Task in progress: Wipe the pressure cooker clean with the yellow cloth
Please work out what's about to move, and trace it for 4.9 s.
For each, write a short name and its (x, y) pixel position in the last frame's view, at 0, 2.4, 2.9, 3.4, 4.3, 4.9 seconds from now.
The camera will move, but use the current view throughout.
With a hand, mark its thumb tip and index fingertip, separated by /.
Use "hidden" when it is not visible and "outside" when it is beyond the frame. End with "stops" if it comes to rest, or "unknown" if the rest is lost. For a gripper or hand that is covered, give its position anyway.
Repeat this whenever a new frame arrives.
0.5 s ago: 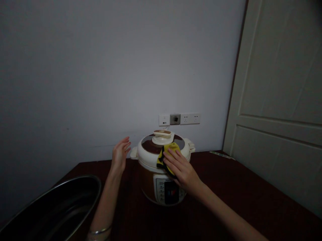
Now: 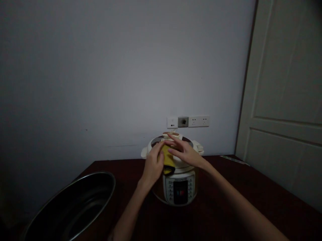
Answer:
yellow cloth with black edge: (168, 159) (151, 145) (147, 144) (158, 166) outside outside
left hand: (162, 152)/(165, 143) (151, 147)/(150, 140) (148, 145)/(149, 143) unknown
right hand: (168, 150)/(165, 134) (197, 149)/(192, 145) (197, 150)/(192, 146) (197, 150)/(192, 146) outside/(192, 234) (228, 238)/(212, 208)

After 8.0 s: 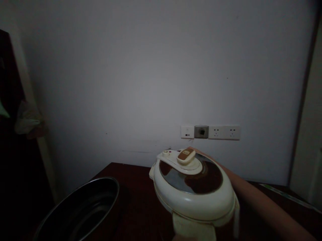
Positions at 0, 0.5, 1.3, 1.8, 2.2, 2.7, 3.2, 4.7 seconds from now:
white and brown pressure cooker: hidden (193, 199) (188, 205) stops

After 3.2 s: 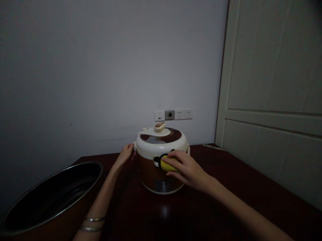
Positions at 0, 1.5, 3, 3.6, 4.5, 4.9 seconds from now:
yellow cloth with black edge: (167, 163) (173, 160) (163, 166) (168, 164) (196, 141) (188, 147)
left hand: (134, 144)/(135, 149) (164, 161)/(166, 158) (152, 170)/(162, 166) (156, 167)/(165, 164) (147, 159)/(147, 162) (155, 167)/(149, 169)
right hand: (169, 172)/(163, 159) (177, 168)/(171, 157) (172, 169)/(160, 166) (176, 168)/(165, 165) (197, 145)/(193, 142) (194, 154)/(185, 142)

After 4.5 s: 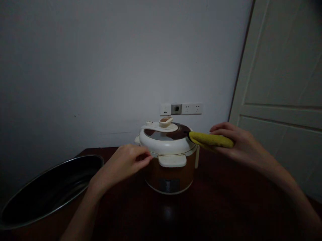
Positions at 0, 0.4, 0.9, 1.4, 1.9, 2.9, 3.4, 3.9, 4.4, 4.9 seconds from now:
yellow cloth with black edge: (210, 140) (200, 146) (169, 149) (174, 156) (179, 160) (176, 159) (185, 161) (194, 161) (194, 164) (196, 173)
left hand: (150, 158)/(151, 161) (159, 167)/(153, 168) (157, 167)/(155, 170) (131, 135)/(132, 134) (135, 139)/(136, 146) (147, 154)/(146, 158) (153, 163)/(153, 157) (160, 166)/(162, 159) (165, 167)/(167, 162) (165, 167)/(168, 162)
right hand: (212, 145)/(207, 140) (207, 154)/(197, 140) (167, 175)/(155, 160) (181, 165)/(170, 162) (181, 165)/(172, 162) (177, 177)/(166, 171) (187, 178)/(173, 176) (200, 176)/(191, 169) (192, 166)/(189, 157) (191, 174)/(188, 166)

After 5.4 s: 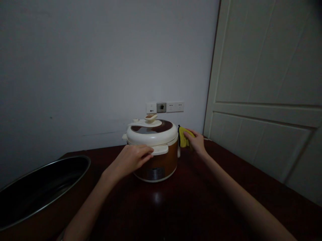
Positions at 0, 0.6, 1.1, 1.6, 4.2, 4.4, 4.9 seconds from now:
yellow cloth with black edge: (185, 137) (181, 145) (177, 137) (142, 145) (137, 148) stops
left hand: (151, 156)/(153, 153) (151, 156)/(154, 153) (133, 142)/(136, 139) (120, 143)/(123, 141) (136, 155)/(140, 149) stops
right hand: (184, 132)/(184, 129) (180, 145)/(180, 139) (180, 140)/(176, 132) (142, 155)/(137, 159) (175, 129)/(170, 130) stops

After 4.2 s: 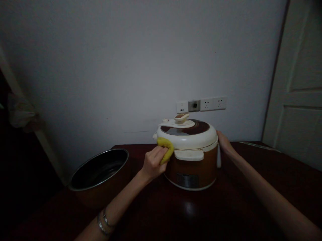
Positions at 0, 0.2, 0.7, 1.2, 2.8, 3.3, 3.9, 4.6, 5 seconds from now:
yellow cloth with black edge: (166, 148) (167, 147) (166, 147) (174, 142) (238, 152) (229, 152) (219, 159) (217, 167) (217, 156)
left hand: (165, 155)/(169, 150) (164, 155)/(170, 148) (165, 154)/(170, 149) (172, 153)/(177, 147) (188, 156)/(189, 148) (185, 160)/(186, 158) stops
right hand: (213, 130)/(206, 131) (214, 130)/(207, 133) (214, 131)/(208, 133) (213, 131)/(207, 133) (239, 156)/(249, 139) (230, 156)/(231, 148) (215, 166)/(217, 155) (216, 169)/(219, 160) (216, 159)/(220, 152)

